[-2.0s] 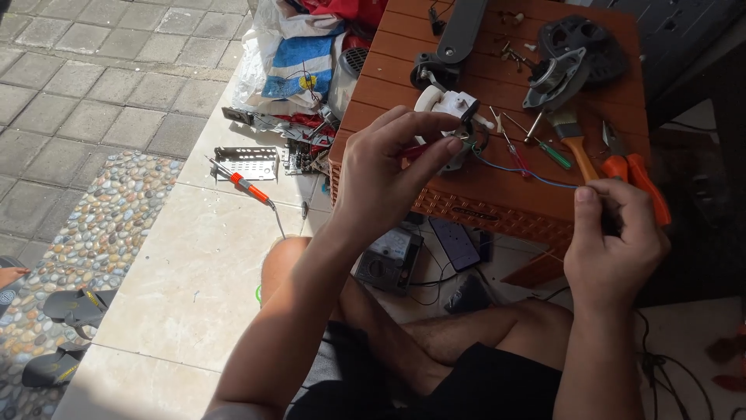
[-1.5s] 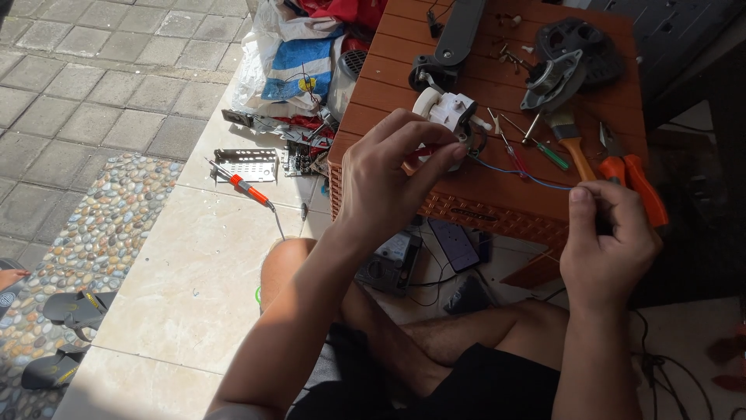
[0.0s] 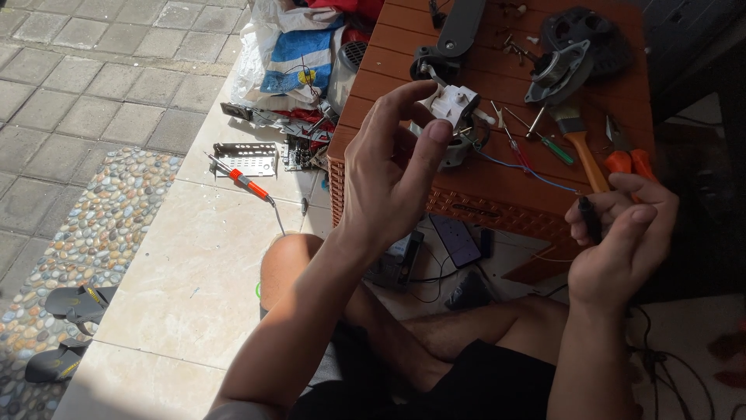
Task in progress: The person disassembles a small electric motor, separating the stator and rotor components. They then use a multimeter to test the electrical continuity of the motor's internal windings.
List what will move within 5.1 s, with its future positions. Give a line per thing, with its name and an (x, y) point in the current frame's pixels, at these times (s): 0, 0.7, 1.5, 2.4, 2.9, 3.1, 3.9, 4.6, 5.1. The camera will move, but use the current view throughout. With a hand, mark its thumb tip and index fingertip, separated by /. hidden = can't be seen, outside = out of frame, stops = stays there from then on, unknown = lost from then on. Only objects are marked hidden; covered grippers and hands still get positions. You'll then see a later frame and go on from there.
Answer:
motor stator with copper windings and leads: (453, 154) (453, 154) (453, 154) (451, 148) (445, 148) (444, 149) stops
red multimeter probe: hidden hidden (397, 289) (406, 277) stops
black multimeter probe: (590, 218) (521, 272) hidden hidden (433, 301) stops
left hand: (441, 125)/(433, 89) (426, 226)/(438, 225) (439, 188)/(411, 150) (465, 165)/(408, 90) (462, 162)/(403, 94) (464, 158)/(399, 98) (466, 147)/(394, 94) (457, 155)/(396, 94) (460, 153)/(395, 94)
right hand: (650, 209)/(615, 184) (508, 262)/(506, 249) (398, 298)/(400, 279) (412, 284)/(414, 269) (481, 145)/(467, 135) (486, 149)/(488, 129) (476, 146)/(482, 141) (468, 140)/(474, 137) (476, 140)/(473, 139)

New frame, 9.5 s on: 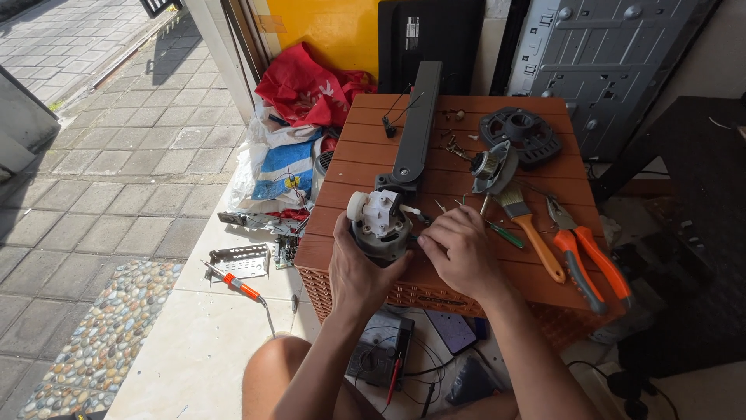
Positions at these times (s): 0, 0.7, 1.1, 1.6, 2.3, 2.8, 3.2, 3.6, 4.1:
grey motor housing with white gearbox: (380, 220) (382, 221) (383, 220) (386, 222) (410, 211) (411, 201) (420, 191) (424, 195) (412, 207)
motor stator with copper windings and leads: (382, 250) (385, 249) (387, 249) (387, 251) (371, 238) (374, 233) (377, 232) (372, 236) (368, 231)
left hand: (412, 256)/(348, 213) (413, 256)/(349, 212) (415, 260)/(352, 209) (414, 265)/(357, 207) (400, 268)/(381, 232) (395, 261)/(392, 233) (398, 260)/(395, 235) (401, 266)/(372, 216) (368, 247)/(370, 241)
right hand: (421, 238)/(420, 240) (419, 239)/(420, 235) (423, 239)/(421, 236) (398, 225)/(405, 191) (428, 211)/(429, 190) (431, 199)/(430, 186) (438, 194)/(439, 182) (441, 194)/(441, 177) (434, 206)/(441, 183)

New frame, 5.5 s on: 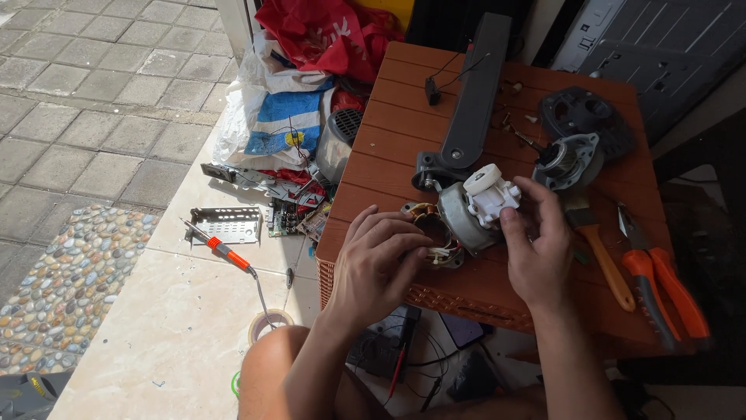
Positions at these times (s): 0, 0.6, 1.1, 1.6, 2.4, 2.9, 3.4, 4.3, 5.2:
small white wire sleeve: hidden hidden hidden hidden hidden hidden hidden (439, 248) (462, 242)
left hand: (427, 249)/(431, 246) (427, 248)/(429, 243) (421, 250)/(423, 246) (413, 253)/(417, 240) (422, 251)/(417, 242) (426, 246)/(422, 241) (422, 251)/(424, 238) (428, 239)/(431, 234) (425, 248)/(430, 239)
right hand: (508, 211)/(519, 182) (445, 264)/(456, 244) (428, 285)/(432, 277) (443, 257)/(445, 237) (467, 240)/(459, 236) (437, 245)/(437, 245) (455, 243)/(454, 241) (458, 259)/(439, 249) (464, 241)/(459, 242)

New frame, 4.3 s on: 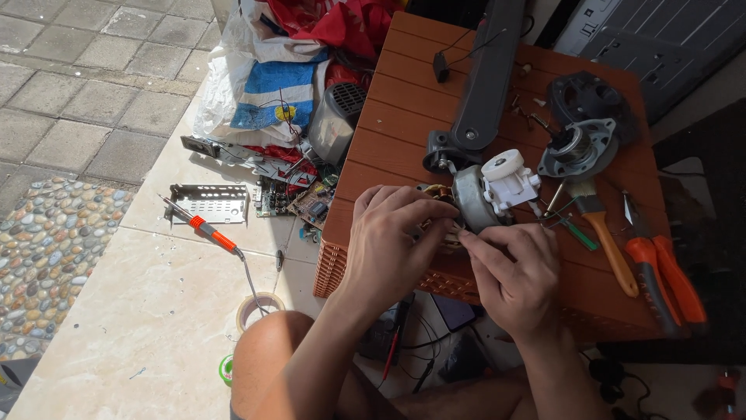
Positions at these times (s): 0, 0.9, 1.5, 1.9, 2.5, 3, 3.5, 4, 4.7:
small white wire sleeve: (457, 231) (481, 225) (490, 229) (489, 242) (526, 258) hidden hidden hidden hidden
left hand: (449, 222)/(452, 216) (444, 232)/(452, 221) (441, 237)/(455, 233) (440, 235)/(455, 231) (443, 232)/(455, 228) (472, 230)/(473, 226) (471, 232)/(471, 228) (473, 232)/(471, 231) (453, 231)/(455, 228)
right hand: (476, 243)/(458, 232) (484, 224)/(478, 225) (492, 224)/(487, 228) (497, 237)/(494, 240) (533, 247)/(535, 264) (512, 231)/(492, 228) (497, 246)/(492, 250) (492, 253)/(495, 251) (495, 240)/(493, 238)

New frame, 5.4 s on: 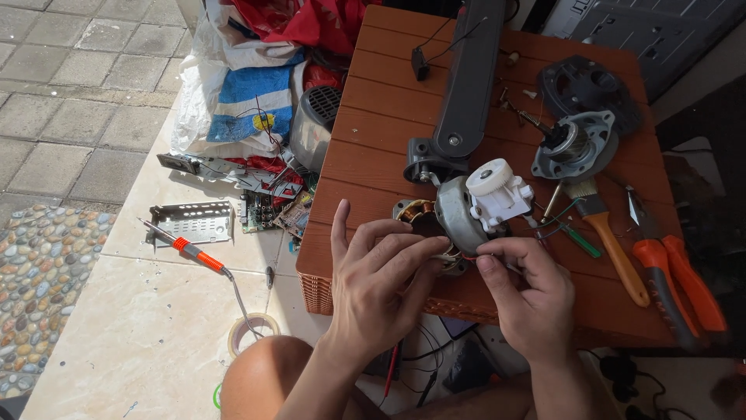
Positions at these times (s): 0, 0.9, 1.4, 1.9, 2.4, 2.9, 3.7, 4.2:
left hand: (439, 258)/(445, 247) (429, 259)/(422, 264) (434, 264)/(427, 267) (438, 276)/(432, 275) (435, 259)/(419, 250) (432, 259)/(434, 260) (436, 275)/(441, 271) (437, 271)/(421, 266)

